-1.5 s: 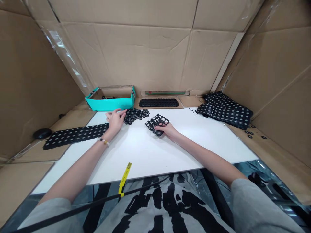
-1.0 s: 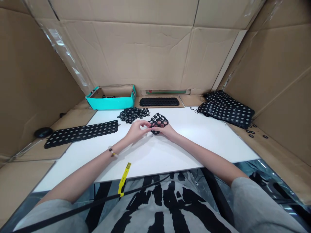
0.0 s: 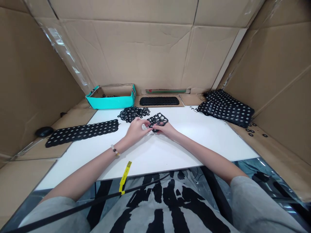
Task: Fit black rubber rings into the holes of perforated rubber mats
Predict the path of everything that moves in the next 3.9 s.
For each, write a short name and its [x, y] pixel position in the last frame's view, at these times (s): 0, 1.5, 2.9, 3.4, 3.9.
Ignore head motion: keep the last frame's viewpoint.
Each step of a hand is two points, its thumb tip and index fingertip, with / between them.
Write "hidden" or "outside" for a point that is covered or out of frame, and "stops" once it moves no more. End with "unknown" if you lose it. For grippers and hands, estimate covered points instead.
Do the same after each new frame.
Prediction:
black rubber lattice with large holes: [157, 120] [157, 121] [158, 74] [162, 97] [160, 101]
left hand: [152, 128]/[150, 125] [154, 129]/[153, 127] [108, 114]/[109, 111] [109, 115]/[111, 111] [110, 116]/[111, 114]
right hand: [153, 126]/[153, 126] [153, 127]/[154, 128] [160, 51]/[163, 60] [168, 91]/[170, 93] [173, 97]/[174, 94]

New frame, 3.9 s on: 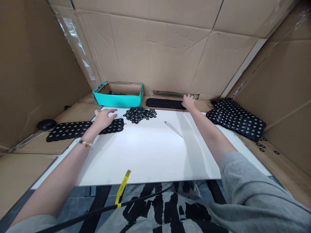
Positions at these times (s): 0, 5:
right hand: [182, 101]/[183, 98] [178, 181]/[175, 166]

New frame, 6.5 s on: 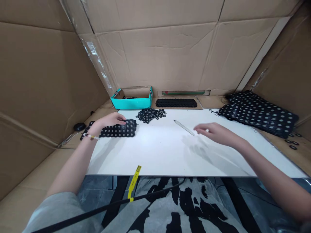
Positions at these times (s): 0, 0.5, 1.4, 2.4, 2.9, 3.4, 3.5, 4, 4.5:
black perforated rubber mat: [111, 130] [143, 144] [154, 135] [155, 135] [155, 135] stops
white pen-shaped tool: [184, 127] [188, 125] [196, 125] [197, 123] [197, 123] [196, 123] [197, 123] [193, 126] [198, 122]
left hand: [127, 124]/[126, 125] [156, 141]/[157, 141] [181, 129]/[180, 129] [182, 128]/[182, 129] [183, 131]/[180, 128] [182, 130]/[180, 125] [181, 130]/[180, 125] [180, 128]/[180, 120] [176, 126]/[175, 124]
right hand: [197, 132]/[194, 133] [187, 120]/[182, 119] [185, 126]/[184, 126] [185, 125]/[185, 126] [184, 124]/[185, 125] [184, 126]/[185, 127] [184, 126]/[185, 127] [183, 124]/[183, 127] [185, 123]/[187, 125]

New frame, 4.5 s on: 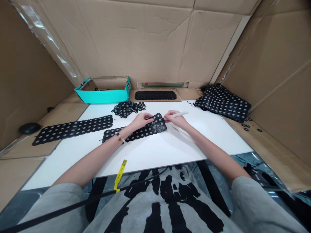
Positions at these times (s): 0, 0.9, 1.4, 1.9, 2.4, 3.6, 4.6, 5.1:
white pen-shaped tool: [176, 115] [173, 117] [171, 120] [173, 117] [172, 120] [174, 116] [170, 121] [172, 120]
left hand: [156, 120]/[155, 119] [159, 122]/[157, 123] [159, 123]/[155, 126] [160, 127]/[158, 122] [159, 126]/[158, 119] [155, 123]/[154, 122] [157, 123]/[157, 125] [157, 128]/[157, 122]
right hand: [164, 117]/[165, 119] [162, 117]/[163, 120] [161, 119]/[162, 122] [162, 120]/[164, 122] [161, 122]/[162, 125] [162, 117]/[162, 118] [161, 121]/[161, 122] [162, 124]/[163, 125]

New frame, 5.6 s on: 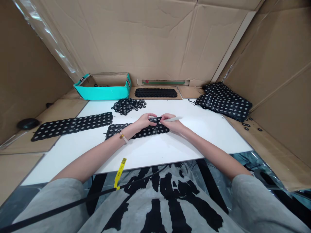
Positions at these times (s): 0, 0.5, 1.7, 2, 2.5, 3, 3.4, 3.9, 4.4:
black perforated rubber mat: [138, 131] [138, 130] [142, 132] [142, 132] [143, 132] [144, 132] [147, 133] stops
left hand: [157, 125]/[157, 118] [156, 124]/[157, 115] [157, 123]/[155, 124] [157, 124]/[156, 126] [157, 128]/[157, 122] [158, 127]/[160, 118] [157, 125]/[156, 125] stops

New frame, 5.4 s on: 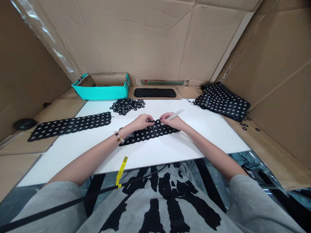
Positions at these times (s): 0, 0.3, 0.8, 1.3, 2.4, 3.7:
left hand: [155, 124]/[153, 124] [156, 124]/[153, 125] [157, 122]/[155, 124] [157, 122]/[156, 123] [157, 126]/[159, 117] [156, 121]/[155, 123]

